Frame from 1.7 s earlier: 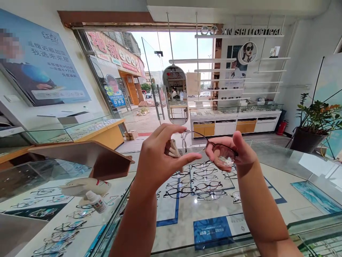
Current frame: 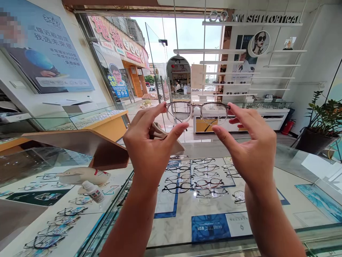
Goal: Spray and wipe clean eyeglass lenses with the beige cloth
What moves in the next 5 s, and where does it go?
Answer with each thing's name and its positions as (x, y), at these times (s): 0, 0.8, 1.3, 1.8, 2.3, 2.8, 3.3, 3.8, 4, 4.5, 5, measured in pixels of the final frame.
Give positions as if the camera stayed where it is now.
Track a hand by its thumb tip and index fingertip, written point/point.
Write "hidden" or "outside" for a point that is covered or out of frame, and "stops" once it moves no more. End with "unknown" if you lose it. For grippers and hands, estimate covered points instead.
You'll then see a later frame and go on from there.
beige cleaning cloth: (160, 133) (165, 133) (167, 133) (168, 133) (166, 133) (166, 131) (168, 130) (170, 130) stops
left hand: (187, 123)/(170, 103) (189, 120)/(174, 103) (192, 122)/(176, 102) (191, 123)/(176, 103) (189, 122)/(175, 106) (189, 122)/(175, 107) (191, 122)/(177, 110) (193, 124)/(180, 112) (193, 124)/(180, 113) (194, 124)/(179, 112) (193, 123)/(177, 112)

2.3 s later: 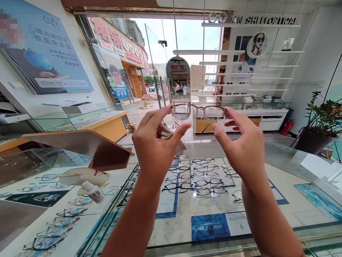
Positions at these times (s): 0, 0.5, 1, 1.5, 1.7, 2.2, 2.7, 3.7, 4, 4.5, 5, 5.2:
beige cleaning cloth: (167, 133) (166, 131) (169, 130) (171, 131) (171, 131) (172, 131) (171, 131) (170, 131) (170, 131) (171, 131) stops
left hand: (189, 122)/(176, 107) (189, 122)/(175, 108) (191, 123)/(177, 111) (193, 124)/(180, 112) (193, 124)/(180, 114) (194, 124)/(179, 113) (193, 124)/(177, 112) (190, 121)/(177, 109) (191, 122)/(179, 109) (192, 125)/(178, 111) (192, 122)/(174, 106) (192, 121)/(172, 105)
right hand: (215, 126)/(220, 107) (214, 125)/(220, 105) (216, 125)/(223, 103) (215, 124)/(223, 101) (216, 125)/(224, 102) (217, 125)/(224, 105) (215, 125)/(221, 109) (211, 126)/(216, 114) (211, 127)/(215, 115) (213, 126)/(222, 110) (208, 129)/(216, 106) (208, 129)/(218, 105)

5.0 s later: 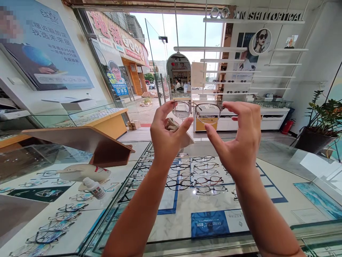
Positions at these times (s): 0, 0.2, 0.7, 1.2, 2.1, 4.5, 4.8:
beige cleaning cloth: (174, 127) (174, 127) (172, 132) (174, 133) (175, 132) (195, 168) (199, 163)
thin brown-rimmed eyeglasses: (196, 111) (195, 112) (196, 113) (197, 113) (201, 116) (211, 130) (235, 133)
left hand: (194, 119)/(175, 102) (193, 118)/(173, 101) (196, 121)/(163, 104) (198, 124)/(166, 103) (201, 122)/(174, 108) (209, 121)/(213, 133) (212, 130)/(206, 138)
right hand: (209, 126)/(219, 102) (209, 126)/(221, 102) (231, 115)/(224, 98) (234, 110)/(224, 105) (235, 107)/(228, 112) (214, 142)/(213, 142) (242, 148)/(243, 148)

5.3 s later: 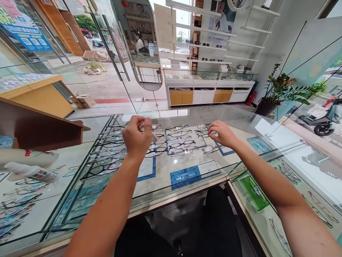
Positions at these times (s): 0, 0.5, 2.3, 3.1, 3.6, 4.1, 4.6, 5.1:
thin dark-rimmed eyeglasses: hidden hidden hidden hidden hidden (209, 131) (188, 117) (161, 122)
left hand: (148, 119)/(146, 124) (153, 120)/(152, 128) (138, 118)/(139, 126) (140, 119)/(142, 127) (145, 120)/(145, 128) (144, 119)/(144, 127) (145, 120)/(148, 127) (157, 123)/(159, 125)
right hand: (209, 135)/(209, 137) (211, 141)/(211, 144) unknown

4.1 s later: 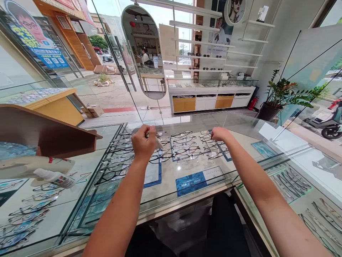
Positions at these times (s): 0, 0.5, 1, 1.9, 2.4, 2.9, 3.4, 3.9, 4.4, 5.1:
beige cleaning cloth: (158, 143) (158, 143) (156, 143) (161, 145) (162, 141) (163, 142) (139, 132) (166, 139) (165, 141) (169, 152)
thin dark-rimmed eyeglasses: (212, 136) (193, 123) (169, 128) (173, 134) (173, 133) (173, 132) (177, 137) (183, 122) (187, 122) (196, 120)
left hand: (153, 127)/(153, 134) (154, 127)/(156, 133) (165, 130)/(166, 131) (169, 131)/(167, 131) (172, 135)/(170, 131) (171, 133)/(171, 132) (148, 125)/(152, 123) (172, 136)/(175, 133) (179, 138)/(176, 131) (177, 142)/(173, 135)
right hand: (215, 140)/(212, 141) (196, 122)/(191, 122) (174, 135)/(168, 131) (174, 131)/(175, 132) (175, 131)/(175, 134) (175, 131)/(176, 133) (176, 135)/(179, 139) (186, 121)/(188, 126) (188, 120)/(186, 124) (198, 117)/(195, 120)

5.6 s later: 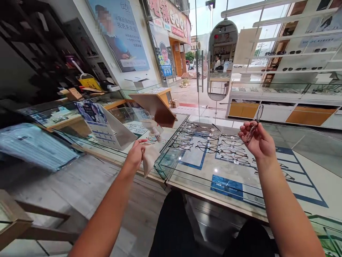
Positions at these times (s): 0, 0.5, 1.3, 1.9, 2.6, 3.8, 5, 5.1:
beige cleaning cloth: (150, 157) (146, 154) (141, 149) stops
thin dark-rimmed eyeglasses: (255, 125) (252, 124) (255, 124) (252, 125) (252, 125) (253, 125) (226, 132) (228, 131)
small white spray bottle: (156, 133) (156, 133) (156, 133) (156, 133) (156, 133) (189, 118) (214, 130) (215, 130)
left hand: (148, 145)/(147, 140) (148, 142)/(143, 140) (143, 142)/(144, 140) (151, 149)/(153, 148) (154, 147)/(154, 148) (191, 116)/(191, 115) (218, 125)/(217, 129) (219, 126)/(218, 130)
right hand: (259, 123)/(256, 125) (256, 125)/(253, 126) (258, 123)/(255, 126) (255, 124)/(253, 127) (255, 125)/(253, 127) (257, 125)/(254, 126) (226, 131)/(227, 136) (230, 130)/(230, 134)

